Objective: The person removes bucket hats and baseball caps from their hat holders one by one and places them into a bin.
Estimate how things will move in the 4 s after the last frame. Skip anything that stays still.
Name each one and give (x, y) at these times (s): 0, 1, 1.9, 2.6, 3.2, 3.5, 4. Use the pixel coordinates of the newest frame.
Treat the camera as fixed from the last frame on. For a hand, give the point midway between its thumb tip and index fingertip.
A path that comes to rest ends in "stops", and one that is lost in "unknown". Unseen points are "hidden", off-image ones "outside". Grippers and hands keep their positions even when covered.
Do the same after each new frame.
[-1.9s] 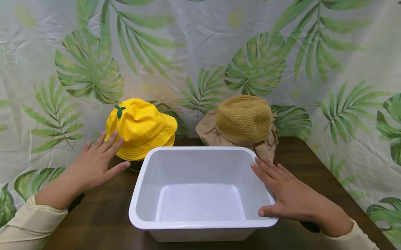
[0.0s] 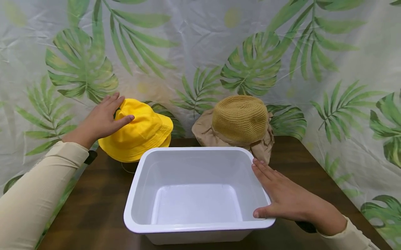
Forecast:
yellow bucket hat with green sprout: (135, 129) (136, 128) (135, 128) (135, 124) (137, 122) (139, 120) (140, 117)
left hand: (133, 107) (134, 106) (133, 103) (131, 96) (134, 94) (136, 91) (136, 87)

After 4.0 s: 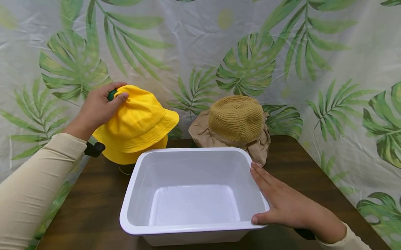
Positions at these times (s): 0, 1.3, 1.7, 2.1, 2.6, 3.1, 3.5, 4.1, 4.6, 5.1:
yellow bucket hat with green sprout: (136, 119) (151, 128) (159, 138) (172, 152) (182, 171) (186, 189) (190, 192) (194, 189) (195, 188) (200, 182)
left hand: (131, 89) (154, 92) (166, 101) (179, 112) (192, 128) (203, 149) (210, 150) (209, 155) (207, 154) (207, 146)

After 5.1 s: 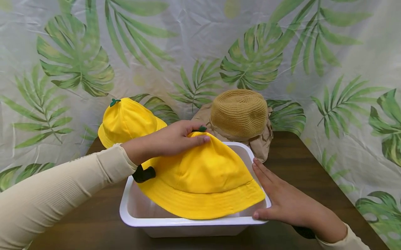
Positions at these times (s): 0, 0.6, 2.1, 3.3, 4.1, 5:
yellow bucket hat with green sprout: (202, 176) (201, 180) (192, 190) stops
left hand: (209, 141) (208, 145) (211, 166) (185, 137) (140, 102) (134, 100)

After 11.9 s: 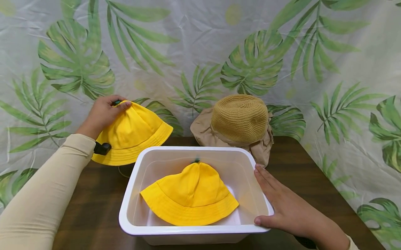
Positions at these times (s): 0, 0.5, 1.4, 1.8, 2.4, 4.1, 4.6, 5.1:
yellow bucket hat with green sprout: (133, 133) (135, 132) (131, 124) (128, 125) (126, 126) hidden (131, 136) (131, 135)
left hand: (135, 103) (136, 102) (114, 97) (109, 97) (103, 103) unknown

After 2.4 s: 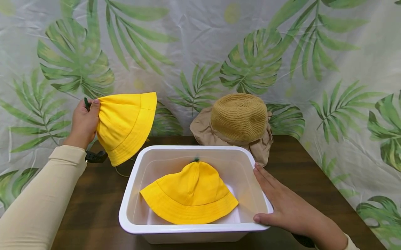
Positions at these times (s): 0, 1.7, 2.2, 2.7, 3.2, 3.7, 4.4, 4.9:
yellow bucket hat with green sprout: (125, 126) hidden (131, 135) (131, 134) (130, 132) (124, 126) (118, 124) (116, 125)

